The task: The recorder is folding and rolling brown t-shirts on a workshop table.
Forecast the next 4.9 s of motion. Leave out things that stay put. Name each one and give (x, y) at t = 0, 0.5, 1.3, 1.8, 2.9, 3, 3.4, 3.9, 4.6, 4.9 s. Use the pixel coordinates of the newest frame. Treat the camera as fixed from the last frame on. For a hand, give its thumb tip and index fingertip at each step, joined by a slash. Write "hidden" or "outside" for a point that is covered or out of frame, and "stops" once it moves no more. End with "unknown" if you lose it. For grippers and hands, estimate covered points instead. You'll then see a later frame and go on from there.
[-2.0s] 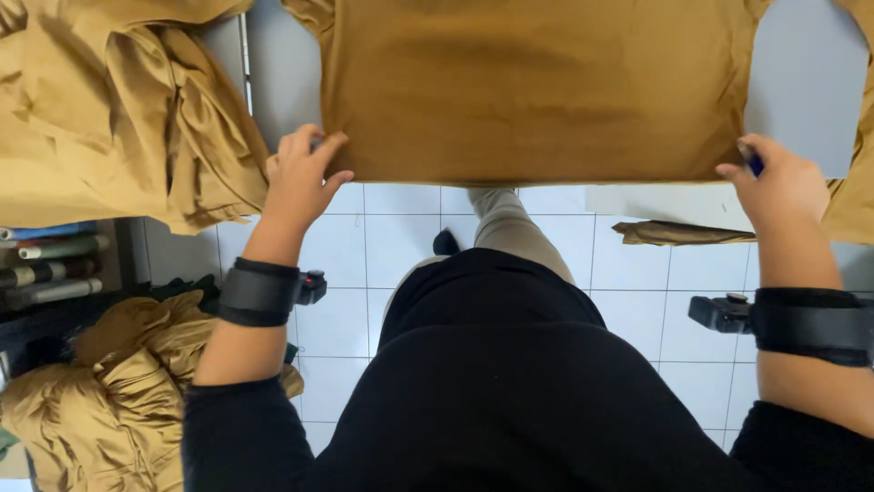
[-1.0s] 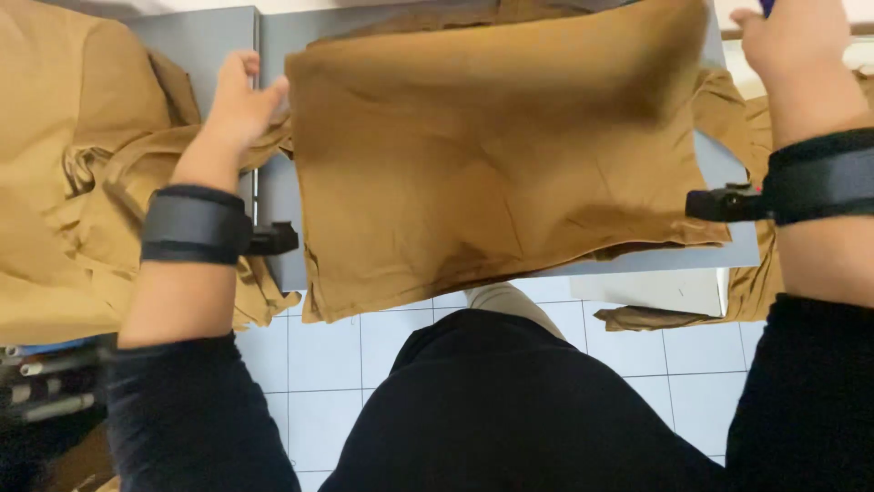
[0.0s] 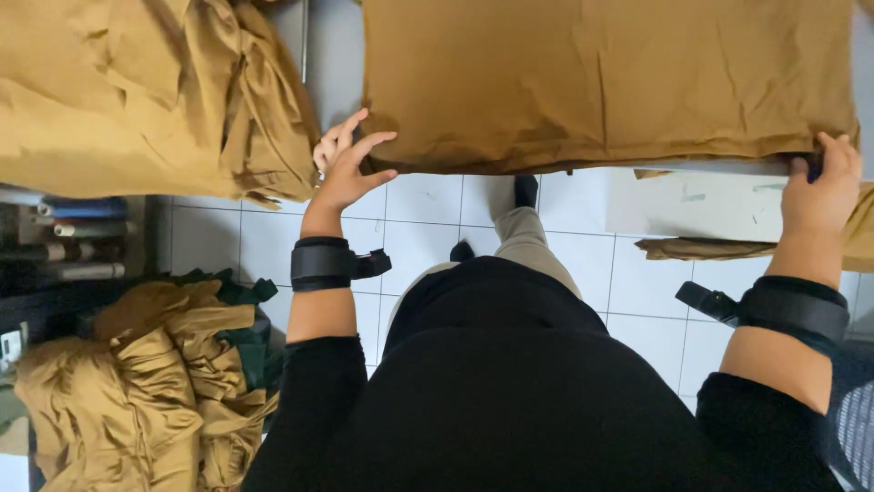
brown long-sleeved t-shirt: (601, 75) (609, 73) (579, 47) (585, 50) (588, 47) (587, 41) (593, 29) (564, 29) (570, 2) outside
blue thread snips: (814, 167) (817, 185) (800, 182) (816, 185) (815, 182) (814, 181) (824, 170) (793, 134) (779, 160) outside
left hand: (396, 181)/(391, 139) (396, 190)/(393, 150) (357, 152)/(357, 145) (361, 102)/(360, 94) (356, 92)/(352, 90) (353, 93)/(349, 90) (348, 151)/(345, 148) (380, 197)/(364, 175) (414, 160)/(411, 132) (396, 139)/(397, 124)
right hand: (799, 171)/(820, 147) (801, 178)/(819, 156) (787, 182)/(794, 166) (796, 192)/(797, 171) (800, 188)/(799, 169) (800, 187)/(797, 170) (806, 179)/(804, 160) (782, 139)/(784, 121) (765, 151)/(774, 138) outside

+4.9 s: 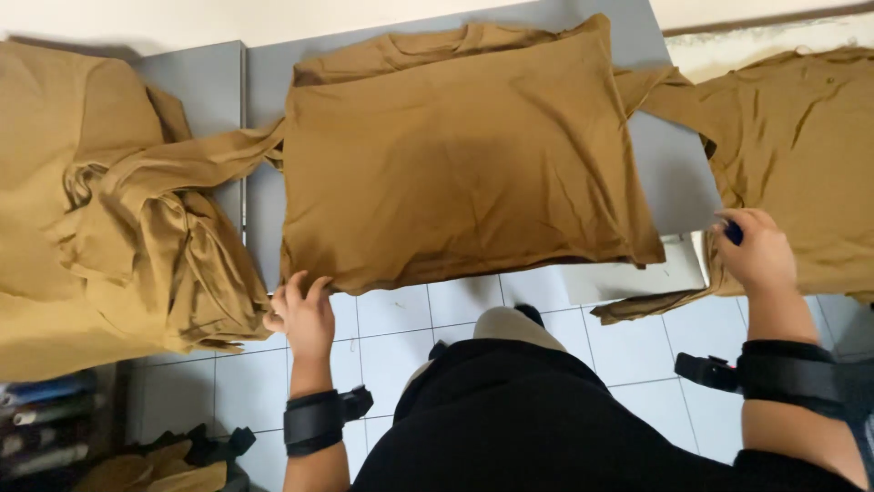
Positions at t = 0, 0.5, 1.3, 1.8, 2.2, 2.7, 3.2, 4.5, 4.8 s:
brown long-sleeved t-shirt: (457, 164) (448, 178) (473, 175) (479, 176) (487, 170) (503, 157) (467, 162) (465, 184) (461, 206)
blue thread snips: (731, 230) (705, 128) (658, 54) (614, 29) (653, 26) stops
left hand: (327, 295)/(327, 283) (412, 317)/(400, 290) (463, 276)/(466, 268) (470, 281)/(474, 276) (453, 274)/(451, 262) (487, 230)/(488, 219) (423, 238)/(425, 225) (449, 278)/(459, 243) (454, 279)/(468, 241)
right hand: (713, 225)/(720, 216) (689, 132)/(698, 94) (663, 67)/(659, 42) (625, 39)/(618, 7) (678, 72)/(669, 46) (552, 279)/(531, 266) (521, 263)/(540, 205) (499, 264)/(481, 236) (480, 248)/(468, 227)

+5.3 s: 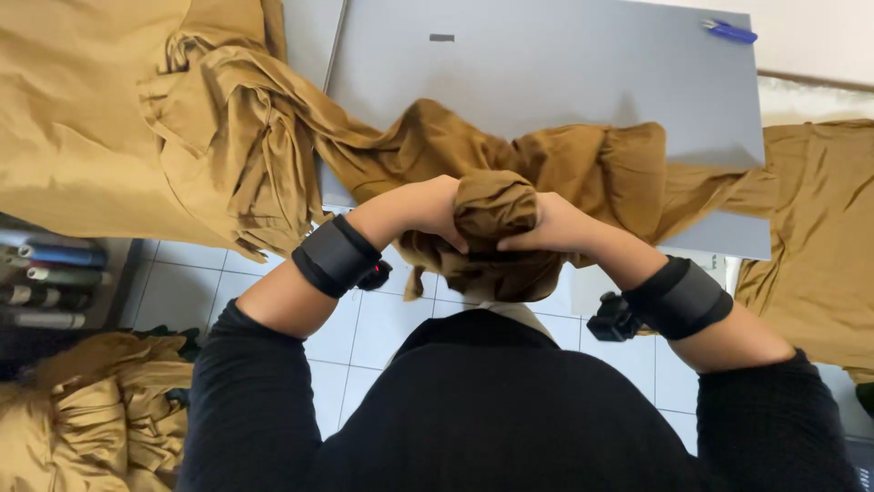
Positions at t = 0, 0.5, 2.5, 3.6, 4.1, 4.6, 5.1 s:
brown long-sleeved t-shirt: (505, 191) (491, 213) (551, 19) (560, 46) outside (493, 49) (451, 104)
left hand: (477, 250)/(494, 215) (457, 131)/(469, 126) outside (269, 66)/(265, 81) outside (302, 204)/(295, 213) (368, 290)/(354, 279)
right hand: (505, 236)/(493, 209) (508, 251)/(492, 221) outside (778, 85)/(776, 81) unknown

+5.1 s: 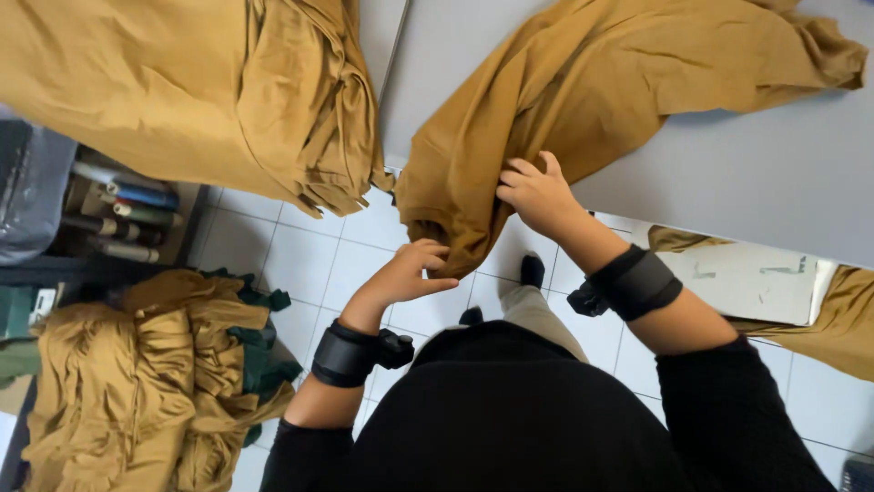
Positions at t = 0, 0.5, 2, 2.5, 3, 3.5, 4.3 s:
brown long-sleeved t-shirt: (574, 89) (589, 103) (646, 94) (659, 83) (674, 69) (681, 71) (691, 76)
left hand: (451, 285)/(436, 271) (519, 184)/(499, 178) (583, 174)/(576, 167) (565, 151)/(562, 152) (644, 161)/(645, 150) (623, 122)/(637, 120) (623, 138)/(634, 142)
right hand: (515, 198)/(502, 192) (578, 213)/(566, 209) (595, 188)/(604, 184) (615, 175)/(618, 171) (688, 150)/(693, 151) (712, 158)/(714, 161) (692, 162)/(690, 173)

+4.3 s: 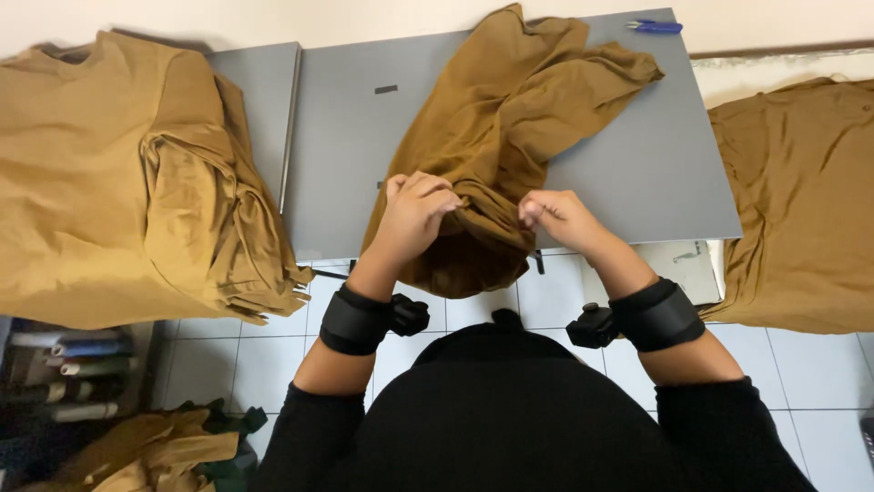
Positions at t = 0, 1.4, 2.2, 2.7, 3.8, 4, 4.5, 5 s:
brown long-sleeved t-shirt: (489, 144) (498, 148) (536, 147) (512, 132) (401, 160) (406, 147) (373, 133) (358, 157)
left hand: (445, 201)/(452, 203) (492, 218)/(475, 205) (487, 110)/(479, 82) (405, 59)/(413, 53) (472, 103)/(473, 104) (490, 97)/(489, 99) (427, 133)/(431, 129) (408, 190)/(420, 179)
right hand: (525, 206)/(527, 216) (498, 235)/(503, 230) (644, 218)/(625, 209) (615, 174)/(629, 162) (572, 83)/(570, 78) (558, 107)/(562, 84) (528, 199)/(522, 186) (521, 205)/(514, 190)

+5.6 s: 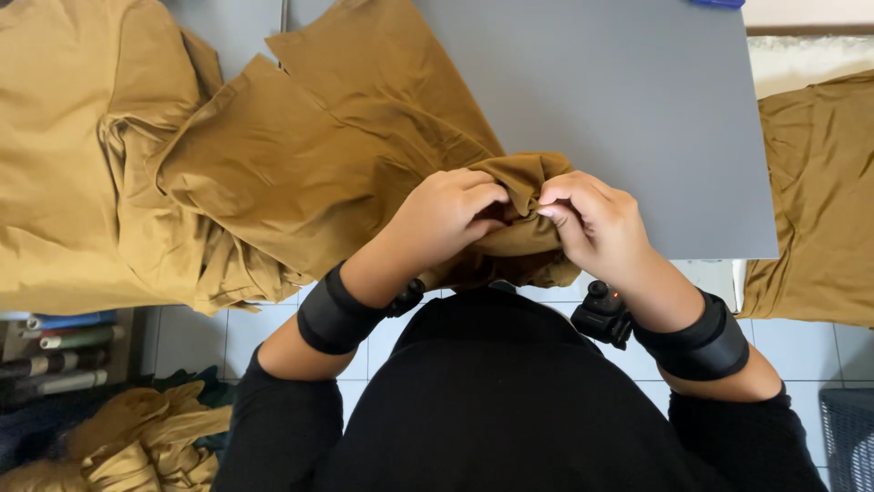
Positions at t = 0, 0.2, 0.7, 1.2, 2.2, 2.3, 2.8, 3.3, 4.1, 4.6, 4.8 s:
brown long-sleeved t-shirt: (376, 164) (376, 161) (366, 155) (360, 156) (381, 152) (374, 148) (357, 148) (373, 151) (362, 160) stops
left hand: (500, 225)/(500, 211) (473, 204)/(468, 202) (492, 179)/(490, 170) (468, 133)/(465, 136) (499, 213)/(497, 192) (489, 204)/(488, 194) (445, 149)/(439, 148) (454, 142)/(457, 134) (460, 178)/(453, 171) (481, 157)/(485, 152) (475, 157)/(480, 151)
right hand: (544, 203)/(545, 198) (577, 186)/(578, 188) (579, 185)/(580, 188) (579, 183)/(589, 177) (526, 175)/(526, 174) (531, 170)/(532, 169) (549, 181)/(555, 173) (535, 182)/(520, 162) (557, 133)/(548, 127) (527, 169)/(520, 164) (549, 146)/(552, 146)

